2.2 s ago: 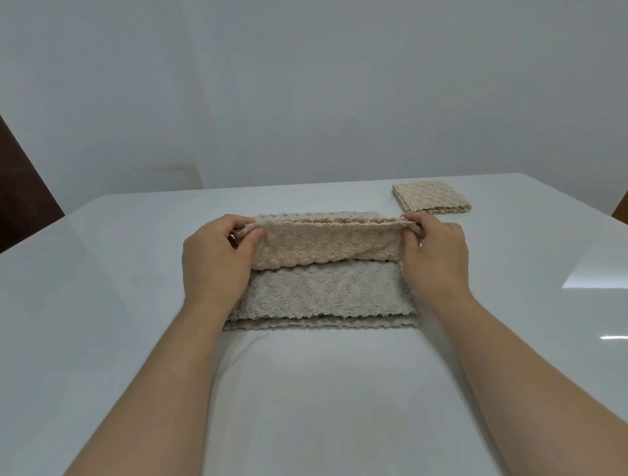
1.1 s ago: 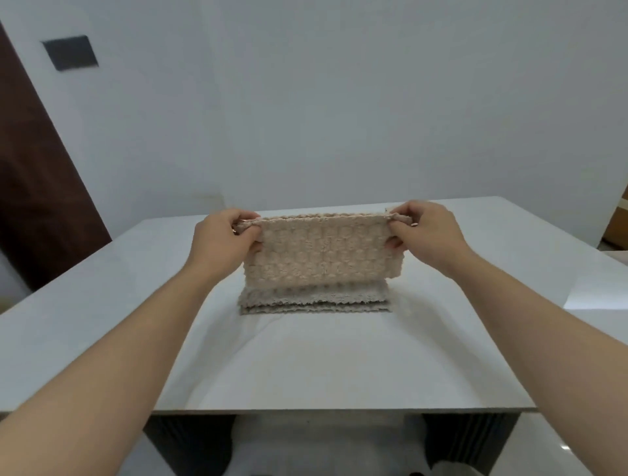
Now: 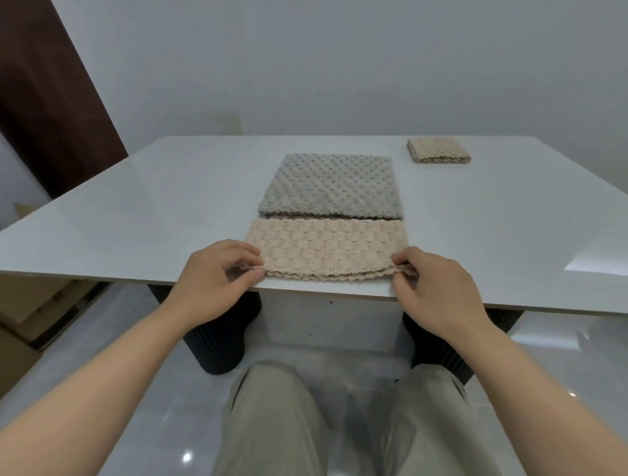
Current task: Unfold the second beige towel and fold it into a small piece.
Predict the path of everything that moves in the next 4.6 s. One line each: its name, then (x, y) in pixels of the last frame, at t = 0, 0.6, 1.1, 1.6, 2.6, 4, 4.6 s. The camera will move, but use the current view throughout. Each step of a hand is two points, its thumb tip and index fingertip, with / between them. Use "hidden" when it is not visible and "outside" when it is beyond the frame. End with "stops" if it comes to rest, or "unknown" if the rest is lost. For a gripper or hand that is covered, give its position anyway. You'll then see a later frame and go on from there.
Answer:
beige towel: (327, 247) (324, 250) (324, 250) (324, 250) (324, 250) (370, 249) (392, 250)
left hand: (260, 275)/(261, 269) (277, 224)/(277, 233) (317, 235)/(317, 221) (289, 234)/(278, 216) (301, 238)/(296, 217) (400, 293)/(355, 227) (406, 306)/(385, 224)
right hand: (401, 273)/(394, 261) (375, 246)/(375, 244) (323, 239)/(322, 223) (357, 237)/(371, 220) (356, 239)/(366, 219) (398, 198)/(411, 213) (384, 193)/(408, 209)

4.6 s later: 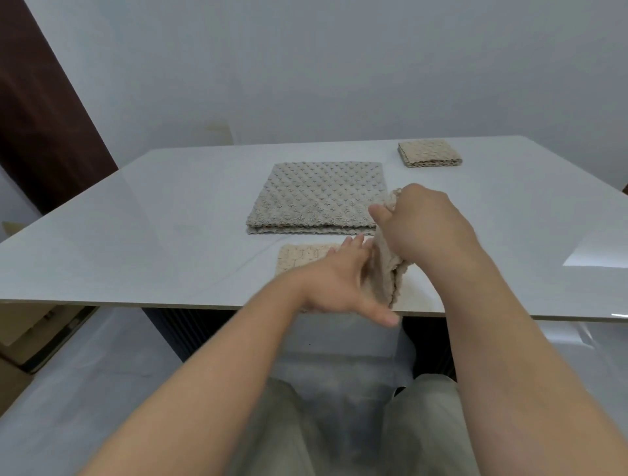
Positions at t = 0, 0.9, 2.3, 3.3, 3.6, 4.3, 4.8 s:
beige towel: (383, 265) (335, 256) (315, 265) (272, 258) (277, 269) (312, 263) (320, 244)
left hand: (401, 322)/(377, 234) (324, 236)/(311, 249) (294, 243)/(292, 245) (264, 194)/(247, 188) (261, 209)/(264, 213) (288, 240)/(301, 229) (308, 216)/(311, 200)
right hand: (373, 203)/(398, 220) (322, 292)/(308, 256) (292, 318)/(282, 312) (304, 255)/(319, 285) (312, 240)/(342, 278) (351, 233)/(352, 231) (370, 215)/(369, 216)

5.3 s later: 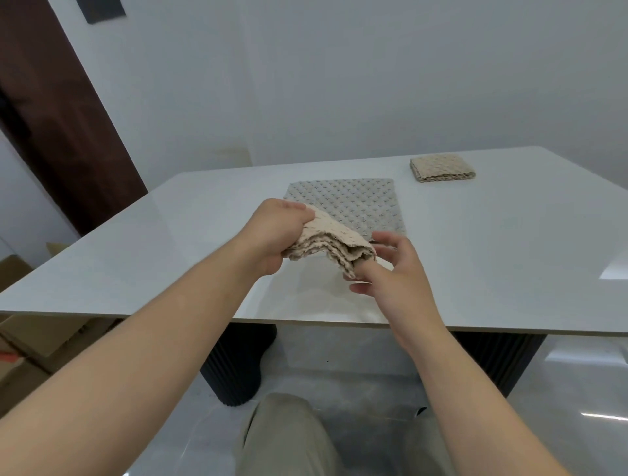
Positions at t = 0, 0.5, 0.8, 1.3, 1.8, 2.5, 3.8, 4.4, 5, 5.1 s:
beige towel: (332, 238) (330, 248) (327, 239) (334, 237) (344, 247) (353, 254) (478, 208) (478, 212) (485, 211) (485, 211)
left hand: (312, 215)/(310, 213) (313, 230)/(309, 217) (303, 230)/(302, 212) (322, 214)/(326, 184) (331, 232)/(334, 198) (336, 239)/(338, 208) (463, 209)/(447, 190) (467, 210)/(445, 197) (468, 184)/(459, 168) (475, 189)/(468, 173)
right hand: (355, 254)/(370, 233) (367, 268)/(381, 242) (361, 260)/(376, 245) (373, 253)/(350, 259) (389, 224)/(365, 252) (386, 239)/(375, 216) (501, 199)/(487, 190) (498, 199)/(482, 193) (512, 177)/(505, 171) (501, 183)/(490, 177)

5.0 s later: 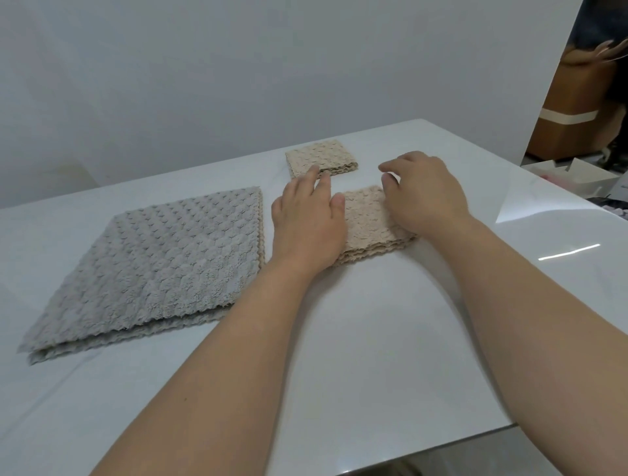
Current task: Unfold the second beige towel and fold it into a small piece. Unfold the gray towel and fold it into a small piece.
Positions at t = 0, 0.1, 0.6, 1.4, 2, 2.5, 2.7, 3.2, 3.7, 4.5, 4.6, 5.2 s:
gray towel: (162, 258) (162, 258) (162, 258) (162, 258) (162, 258) (162, 258) (162, 258) (162, 258) (105, 271) (71, 279) (66, 279) (60, 277)
left hand: (336, 190)/(324, 167) (346, 195)/(337, 172) (352, 219)/(333, 198) (343, 218)/(329, 199) (339, 214)/(322, 196) (275, 206)/(291, 184) (201, 224)/(223, 205) (65, 265)/(77, 261) (64, 267)/(80, 255) (72, 273)/(75, 242) (64, 272)/(75, 245) (56, 281)/(55, 226)
right hand: (389, 171)/(381, 162) (377, 181)/(366, 172) (366, 205)/(365, 194) (366, 205)/(368, 189) (367, 201)/(368, 185) (332, 192)/(329, 205) (263, 213)/(261, 222) (249, 221)/(258, 239) (238, 220)/(242, 225) (214, 213)/(192, 200) (215, 218)/(186, 209) (221, 251)/(193, 197)

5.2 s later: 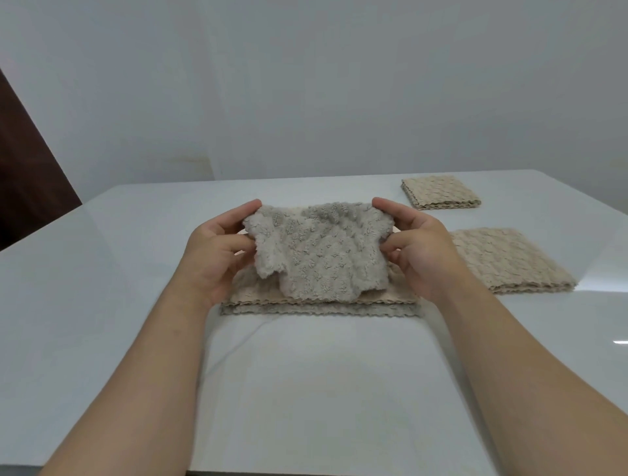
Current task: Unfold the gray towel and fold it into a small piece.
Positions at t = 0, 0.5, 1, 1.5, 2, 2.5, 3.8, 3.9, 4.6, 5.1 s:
gray towel: (320, 249) (313, 238) (312, 241) (315, 251) (313, 254) (316, 259) stops
left hand: (252, 251)/(261, 207) (258, 231)/(255, 226) (255, 235)/(248, 228) (262, 223)/(253, 247) (257, 247)/(248, 239) (256, 251)/(256, 240) (255, 237)/(249, 227) (251, 231)/(241, 225) (248, 230)/(238, 211) (244, 229)/(242, 219)
right hand: (385, 256)/(372, 205) (378, 223)/(373, 215) (374, 207)/(393, 243) (373, 237)/(375, 232) (374, 237)/(376, 233) (378, 241)/(378, 235) (391, 218)/(397, 220) (390, 229)/(394, 223) (383, 223)/(395, 240) (400, 222)/(393, 212)

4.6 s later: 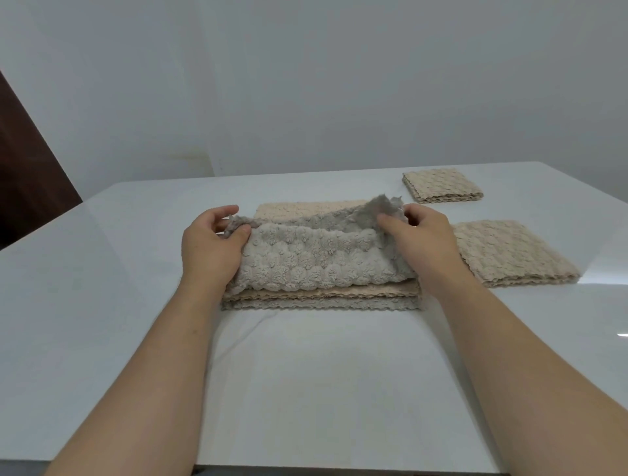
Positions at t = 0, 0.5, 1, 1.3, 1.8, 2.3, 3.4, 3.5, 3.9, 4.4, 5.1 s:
gray towel: (318, 256) (321, 253) (321, 253) (322, 247) (319, 246) (323, 253) (322, 257) (325, 259) (334, 192) (325, 321) (323, 380)
left hand: (248, 225)/(238, 205) (244, 224)/(242, 214) (241, 221)/(243, 207) (240, 219)/(243, 213) (232, 217)/(229, 212) (234, 231)/(251, 229) (235, 240)/(250, 222) (237, 234)/(250, 223) (224, 200)/(227, 179) (222, 353)/(225, 336) (193, 447)/(208, 406)
right hand: (384, 216)/(396, 233) (401, 215)/(394, 205) (398, 208)/(398, 209) (410, 197)/(405, 208) (410, 203)/(403, 195) (417, 225)/(395, 217) (413, 229)/(399, 219) (417, 227)/(406, 220) (453, 189)/(446, 181) (433, 357)/(431, 340) (462, 424)/(456, 415)

